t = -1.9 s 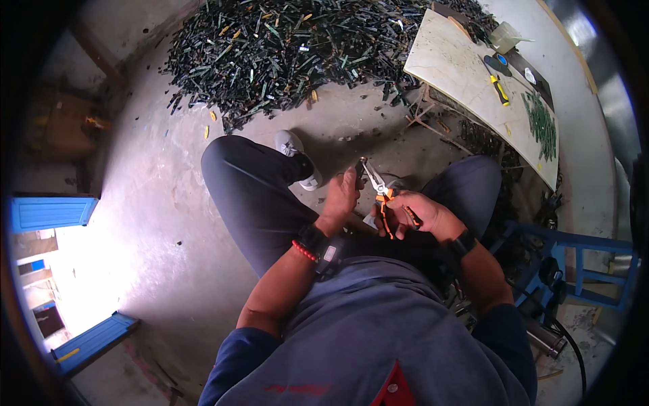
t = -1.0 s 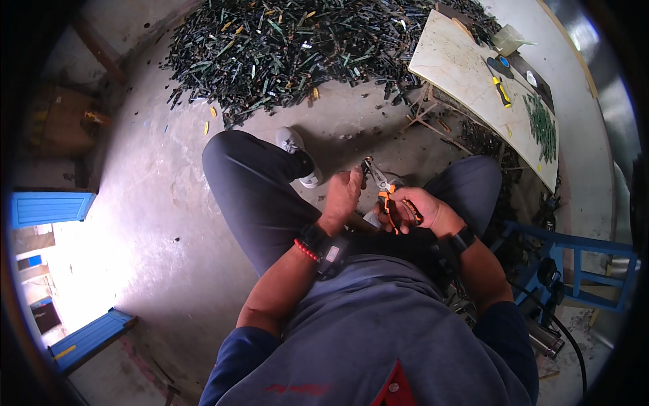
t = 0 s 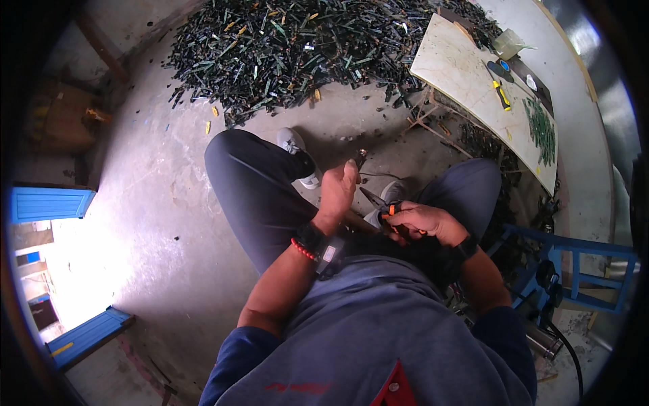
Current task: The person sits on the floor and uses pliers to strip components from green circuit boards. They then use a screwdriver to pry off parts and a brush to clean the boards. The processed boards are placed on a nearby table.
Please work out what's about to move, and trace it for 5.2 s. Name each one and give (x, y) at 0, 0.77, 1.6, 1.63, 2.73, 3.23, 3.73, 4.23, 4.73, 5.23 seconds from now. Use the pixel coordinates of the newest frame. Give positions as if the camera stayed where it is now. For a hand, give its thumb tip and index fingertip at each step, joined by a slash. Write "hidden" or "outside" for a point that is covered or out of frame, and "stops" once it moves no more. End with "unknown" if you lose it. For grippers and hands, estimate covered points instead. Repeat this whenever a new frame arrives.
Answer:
orange-handled needle-nose pliers: (388, 209) (395, 194) (396, 196) (396, 196) (402, 191) (391, 199) (389, 198) (385, 194) stops
small dark circuit board strip: (360, 160) (371, 170) (371, 170) (371, 170) (368, 166) (369, 168) (368, 169) (364, 167) stops
left hand: (353, 164)/(356, 186) (365, 172)/(362, 191) (365, 174)/(361, 192) (365, 173)/(361, 192) (364, 169)/(361, 188) (364, 170)/(360, 189) (363, 173)/(359, 187) (363, 173)/(356, 185) (362, 176)/(354, 185) (359, 168)/(355, 183)
right hand: (389, 221)/(390, 234) (402, 203)/(383, 217) (405, 203)/(385, 218) (405, 203)/(385, 219) (402, 208)/(392, 206) (398, 214)/(398, 213) (391, 215)/(392, 218) (386, 209)/(393, 214) (384, 205)/(390, 213) (386, 205)/(377, 213)

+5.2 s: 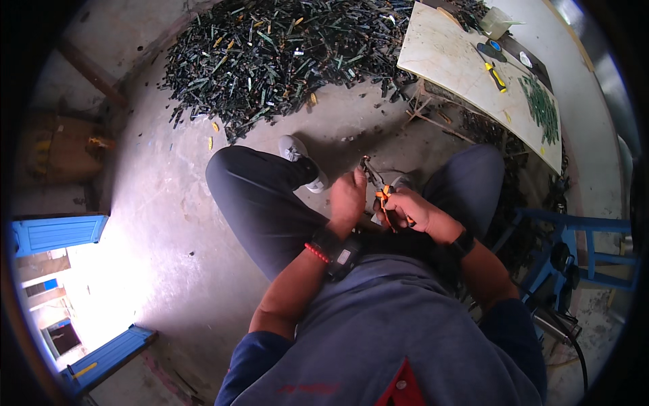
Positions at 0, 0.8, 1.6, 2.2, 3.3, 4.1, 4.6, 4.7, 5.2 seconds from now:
orange-handled needle-nose pliers: (383, 192) (385, 190) (383, 185) (380, 185) (384, 188) (382, 188) (376, 186) (375, 186) (373, 182)
right hand: (388, 202)/(381, 211) (387, 206)/(389, 213) (385, 200)/(392, 209) (386, 197)/(380, 208) (387, 202)/(392, 212) (383, 202)/(393, 214) (376, 200)/(382, 209) (377, 200)/(381, 208) (379, 193)/(371, 202)

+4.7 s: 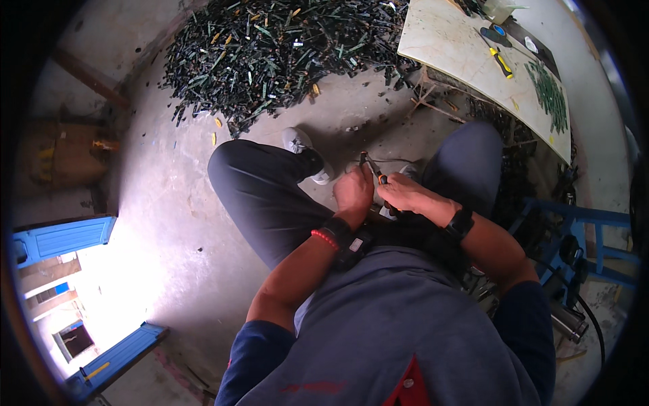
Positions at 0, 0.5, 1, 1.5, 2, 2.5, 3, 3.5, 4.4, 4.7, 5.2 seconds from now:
orange-handled needle-nose pliers: (381, 178) (378, 174) (391, 166) (394, 168) (393, 177) (406, 177) (410, 176) (413, 175) (418, 178) (415, 180) (404, 185)
small dark circuit board strip: (362, 160) (356, 155) (362, 156) (359, 154) (367, 154) (375, 158) (377, 160) (379, 161) (383, 164) (381, 165) (375, 163)
left hand: (366, 166)/(359, 178) (354, 158)/(358, 171) (352, 157)/(364, 175) (353, 156)/(362, 174) (361, 156)/(366, 175) (371, 162)/(367, 177) (373, 165)/(367, 179) (377, 168)/(369, 179) (382, 171)/(372, 183) (379, 172)/(370, 184) (373, 170)/(367, 183)
right hand: (383, 192)/(388, 201) (385, 185)/(377, 195) (396, 182)/(394, 178) (398, 183)/(402, 175) (399, 192)/(393, 194) (418, 189)/(409, 193) (423, 188)/(420, 191) (423, 186)/(423, 192) (428, 185)/(427, 201) (417, 187)/(424, 200) (402, 192)/(407, 207)

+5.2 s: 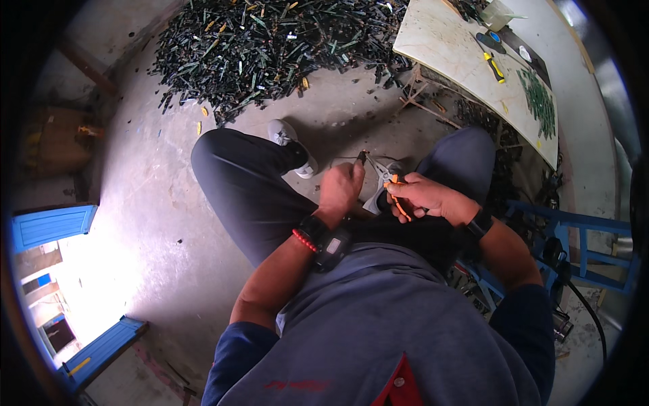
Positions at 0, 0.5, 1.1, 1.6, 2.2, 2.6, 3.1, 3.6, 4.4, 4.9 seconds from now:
right hand: (388, 187)/(392, 202) (399, 188)/(401, 198) (399, 186)/(404, 193) (400, 182)/(409, 191) (401, 181)/(411, 190) (397, 183)/(412, 191) (395, 180)/(404, 183) (396, 182)/(405, 190) (398, 182)/(419, 190) (386, 180)/(400, 189)

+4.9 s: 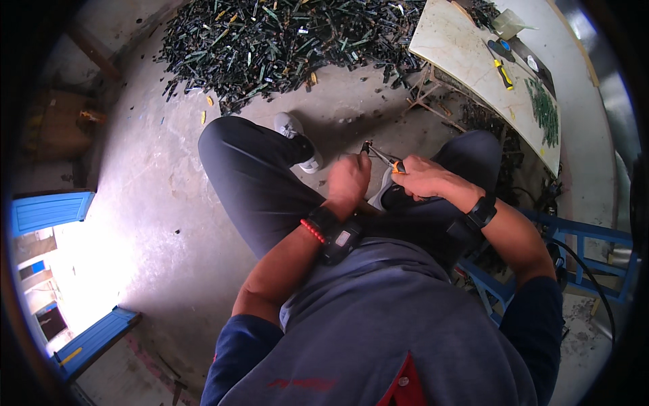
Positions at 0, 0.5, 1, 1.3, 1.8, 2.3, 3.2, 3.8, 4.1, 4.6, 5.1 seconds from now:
orange-handled needle-nose pliers: (396, 165) (393, 176) (386, 173) (388, 176) (394, 176) (390, 175) (391, 173) (392, 177) (390, 181) (393, 179) (393, 176)
right hand: (395, 178)/(408, 187) (396, 179)/(387, 197) (389, 175)/(379, 193) (389, 177)/(379, 197) (389, 186)/(397, 199) (390, 180)/(386, 196) (390, 178)/(390, 197) (391, 181)/(392, 201) (387, 187)/(391, 206) (389, 189)/(394, 202) (392, 184)/(392, 200)

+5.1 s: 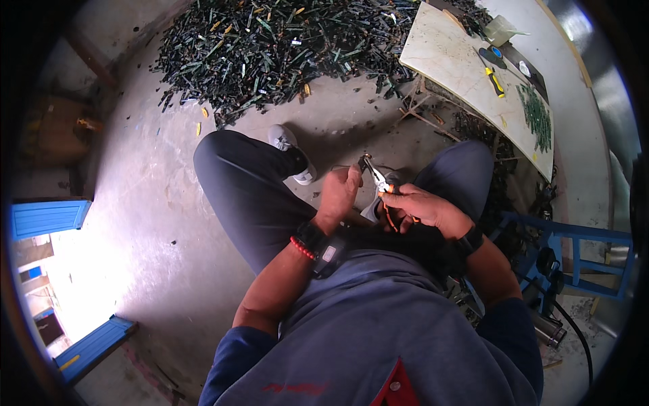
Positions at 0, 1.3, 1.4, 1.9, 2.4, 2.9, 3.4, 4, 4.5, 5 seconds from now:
orange-handled needle-nose pliers: (384, 188) (374, 190) (375, 194) (392, 174) (388, 169) (383, 173) (384, 173) (385, 181) (383, 179) (380, 179)
small dark circuit board strip: (363, 163) (368, 158) (363, 159) (354, 156) (356, 157) (356, 157) (357, 159) (354, 157) stops
left hand: (357, 166)/(356, 186) (354, 161)/(360, 184) (352, 161)/(359, 183) (347, 158)/(353, 179) (349, 158)/(356, 179) (351, 159)/(355, 177) (352, 160)/(357, 178) (349, 160)/(354, 179) (353, 159)/(353, 177) (353, 159)/(351, 174)
right hand: (383, 196)/(384, 211) (385, 187)/(377, 213) (385, 192)/(375, 216) (394, 183)/(401, 171) (397, 177)/(401, 166) (390, 187)/(396, 177) (392, 185)/(398, 175) (386, 197)/(394, 188) stops

